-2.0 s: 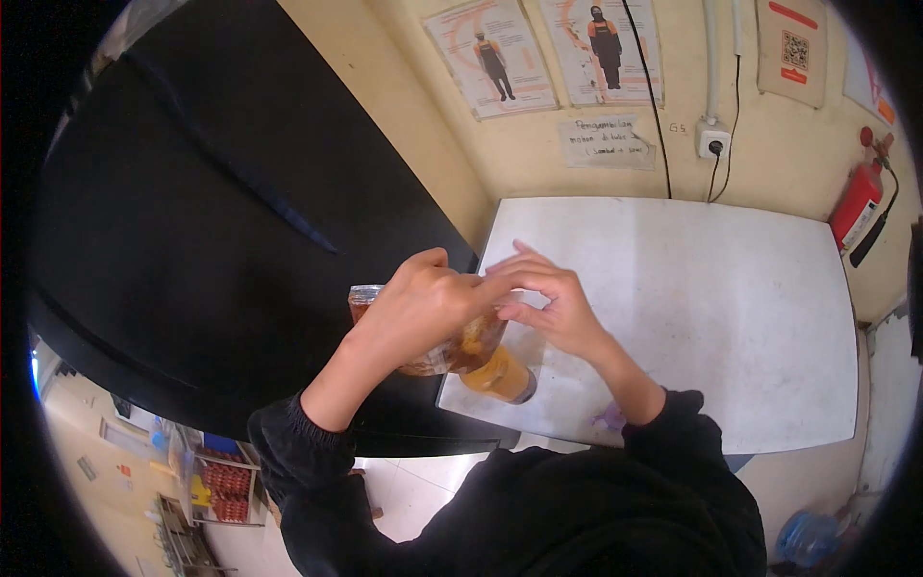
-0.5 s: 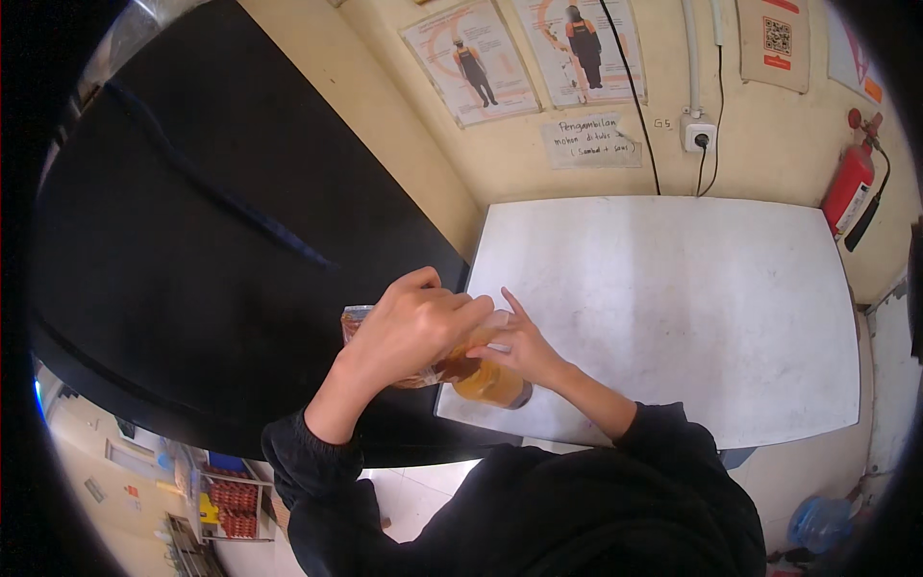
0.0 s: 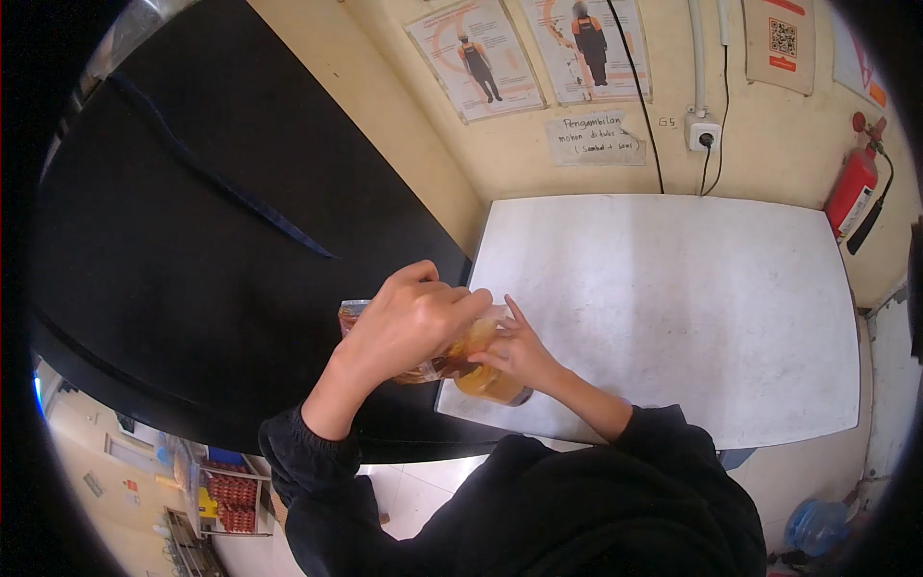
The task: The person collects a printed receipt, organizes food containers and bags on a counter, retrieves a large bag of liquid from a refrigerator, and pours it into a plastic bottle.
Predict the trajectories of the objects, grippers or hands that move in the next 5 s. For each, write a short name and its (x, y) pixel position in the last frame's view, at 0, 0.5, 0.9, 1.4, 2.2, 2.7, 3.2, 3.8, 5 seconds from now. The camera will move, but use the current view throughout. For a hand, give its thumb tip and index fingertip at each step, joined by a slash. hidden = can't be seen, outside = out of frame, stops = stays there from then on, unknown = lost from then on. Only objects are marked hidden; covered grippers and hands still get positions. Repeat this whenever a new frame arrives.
clear plastic pouch of brown sauce: (433, 355) (433, 352) (430, 355) (432, 355) (435, 346) (420, 339) (425, 340) (428, 341) (412, 341)
left hand: (469, 325)/(469, 309) (464, 316)/(478, 300) (464, 319)/(473, 305) (472, 319)/(472, 306) (488, 310)/(452, 289) (427, 302)/(419, 295) (427, 303)/(410, 298) (417, 311)/(425, 301) (420, 303)/(413, 284)
right hand: (473, 363)/(474, 351) (496, 317)/(492, 302) (489, 315)/(493, 308) (483, 351)/(490, 344) (468, 319)/(469, 305) (426, 314)/(427, 273) (402, 302)/(429, 283) (398, 297)/(414, 288) (404, 301)/(414, 276)

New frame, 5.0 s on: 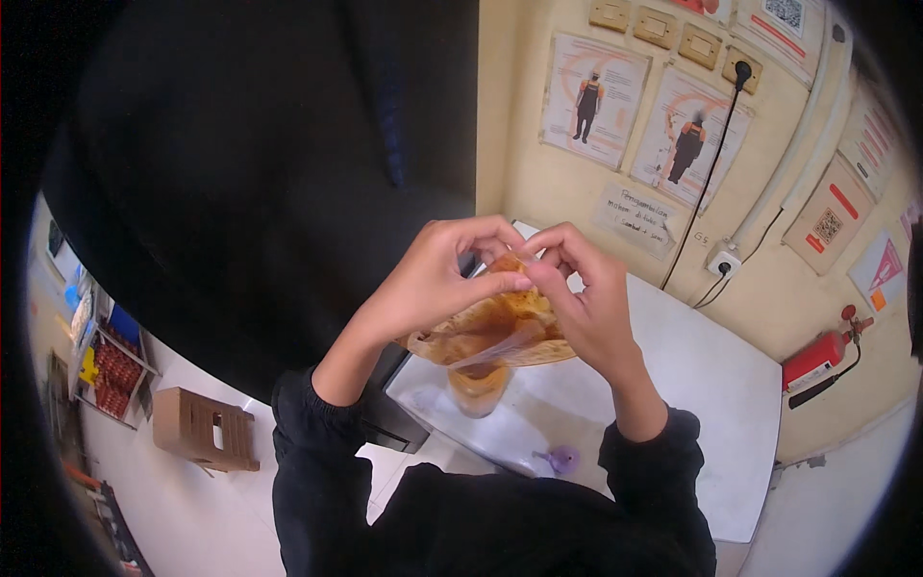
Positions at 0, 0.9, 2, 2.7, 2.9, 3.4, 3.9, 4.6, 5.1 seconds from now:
clear plastic pouch of brown sauce: (493, 320) (489, 334) (481, 331) (477, 323) (478, 325) (475, 332) (475, 331) (470, 337) (470, 344)
left hand: (526, 287)/(520, 266) (567, 307)/(558, 295) (553, 313)/(542, 300) (555, 303)/(548, 281) (558, 306)/(547, 290) (550, 313)/(538, 298) (549, 314)/(537, 300) (538, 316)/(538, 306) (533, 317)/(531, 313)
right hand: (516, 278)/(529, 259) (521, 306)/(522, 295) (454, 357)/(482, 313) (529, 307)/(534, 293) (527, 306)/(529, 296) (494, 321)/(501, 309) (460, 357)/(473, 336) (523, 317)/(524, 310) (488, 342)/(490, 327)

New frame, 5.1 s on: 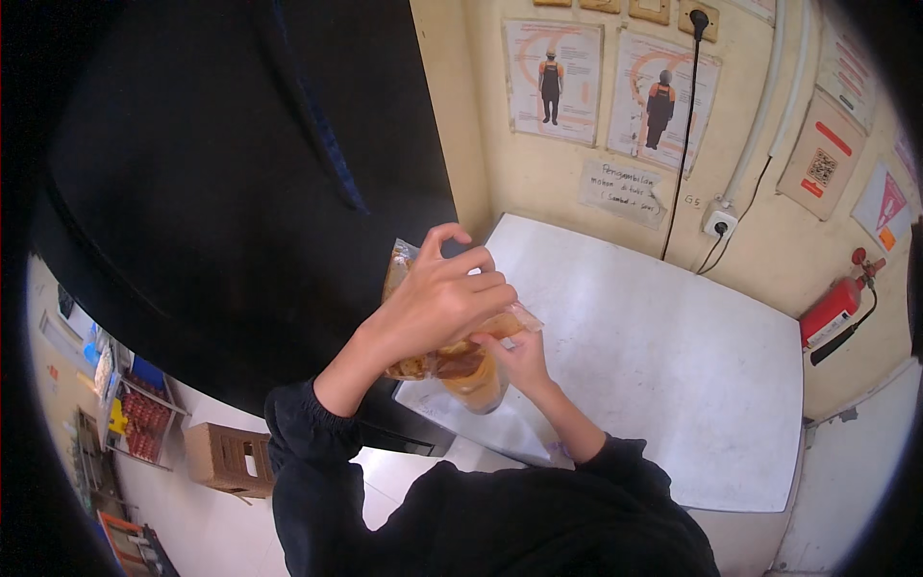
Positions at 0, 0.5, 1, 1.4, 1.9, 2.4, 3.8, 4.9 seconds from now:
clear plastic pouch of brown sauce: (450, 343) (452, 342) (456, 335) (431, 331) (413, 335) (412, 354) (424, 335) (409, 344)
left hand: (500, 309)/(497, 306) (502, 310)/(495, 308) (514, 321)/(513, 302) (447, 436)/(399, 321) (366, 334)/(367, 331) (362, 326)/(365, 341) (381, 310)/(380, 314) (347, 318)/(341, 314)
right hand: (474, 339)/(475, 324) (468, 358)/(469, 350) (482, 346)/(486, 322) (442, 394)/(433, 350) (413, 332)/(406, 257) (374, 362)/(376, 322) (391, 332)/(396, 316) (461, 334)/(465, 323)

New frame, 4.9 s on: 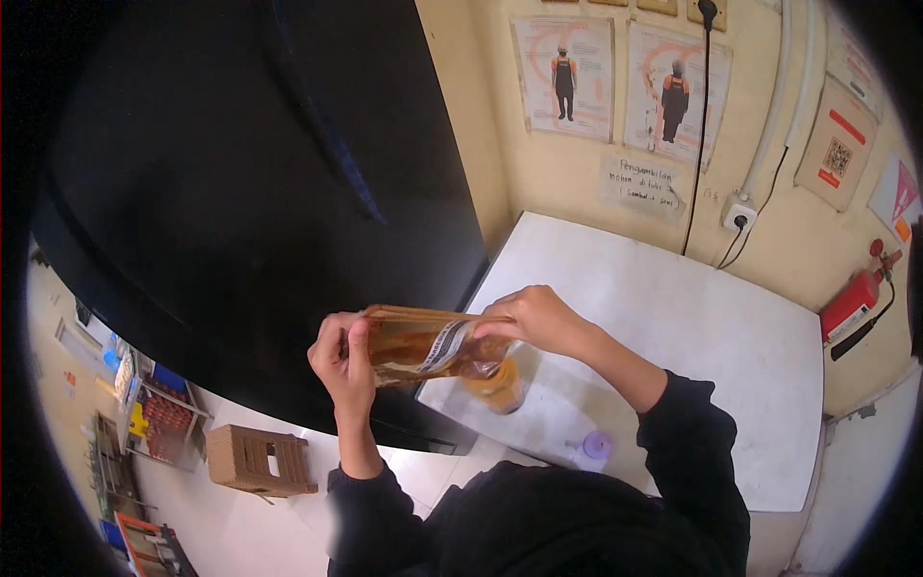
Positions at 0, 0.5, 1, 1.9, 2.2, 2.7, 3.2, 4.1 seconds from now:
clear plastic pouch of brown sauce: (430, 346) (431, 345) (429, 327) (416, 332) (416, 335) (441, 367) (419, 355) (428, 348)
left hand: (367, 322)/(361, 318) (488, 376)/(456, 338) (490, 366)/(468, 342) (419, 358)/(421, 339) (413, 361)/(414, 339) (457, 385)/(450, 360) (405, 382)/(410, 351) (453, 373)/(455, 348)
right hand: (481, 335)/(486, 324) (479, 329)/(479, 322) (496, 312)/(510, 298) (495, 386)/(522, 306) (494, 358)/(512, 309) (480, 378)/(484, 359) (480, 365)/(495, 344) (490, 379)/(484, 351)

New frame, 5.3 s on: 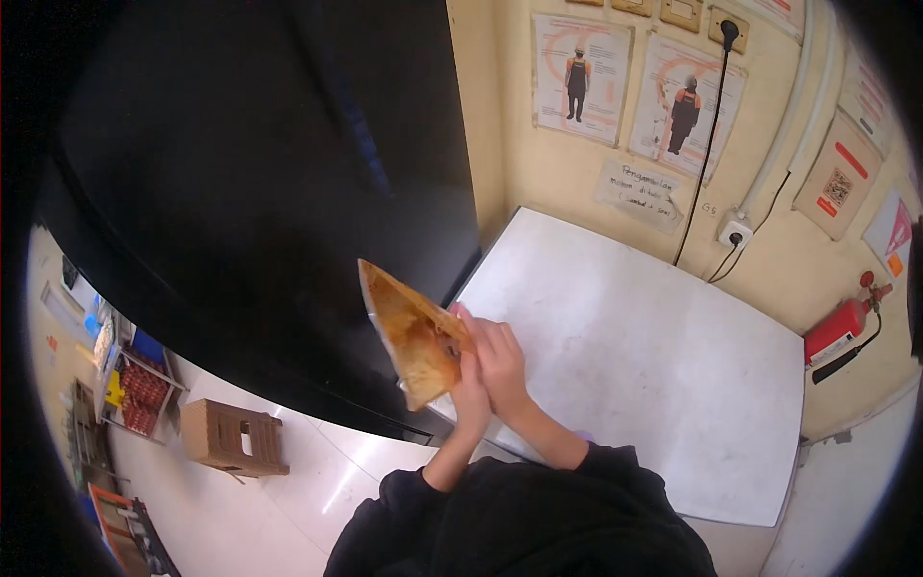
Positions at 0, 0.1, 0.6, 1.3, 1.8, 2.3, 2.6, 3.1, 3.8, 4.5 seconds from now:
clear plastic pouch of brown sauce: (417, 339) (428, 332) (441, 318) (440, 297) (441, 286) (434, 282) (439, 278) (450, 277) (439, 274) (435, 291)
left hand: (459, 345)/(453, 324) (495, 356)/(470, 311) (470, 329)/(464, 287) (442, 305)/(462, 300) (445, 292)/(468, 320) (455, 296)/(473, 297) (455, 294)/(479, 317) (477, 301)/(484, 298) (484, 309)/(496, 316) (472, 299)/(458, 317)
right hand: (467, 344)/(478, 312) (459, 356)/(468, 302) (471, 353)/(463, 333) (460, 353)/(462, 345) (469, 353)/(469, 350) (468, 351)/(471, 326) (479, 353)/(485, 343) (484, 348)/(486, 337) (483, 341)/(479, 328) (484, 358)/(486, 343)

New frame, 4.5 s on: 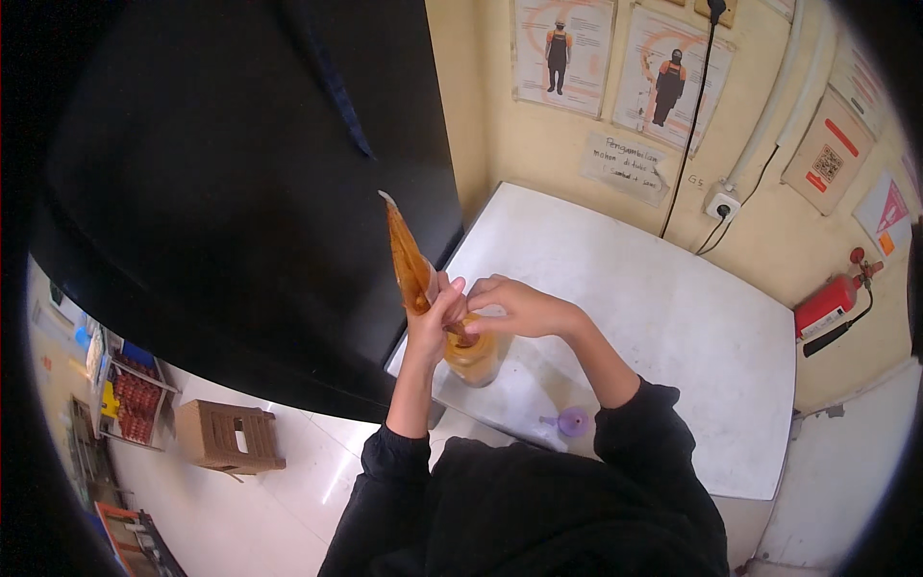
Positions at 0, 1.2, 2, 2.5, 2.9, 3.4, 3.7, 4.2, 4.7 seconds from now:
clear plastic pouch of brown sauce: (415, 271) (454, 245) (450, 255) (464, 243) (462, 244) (513, 403) (548, 428) outside outside
left hand: (454, 278)/(440, 298) (488, 262)/(479, 270) (482, 272)/(469, 286) (492, 259)/(476, 277) (491, 259)/(472, 282) (506, 390)/(527, 385) (543, 439)/(561, 410) (533, 564)/(584, 566) outside
right hand: (470, 338)/(471, 323) (462, 333)/(465, 322) (458, 332)/(460, 321) (459, 333)/(459, 325) (465, 334)/(464, 321) (599, 385)/(542, 383) (516, 474)/(555, 428) outside outside

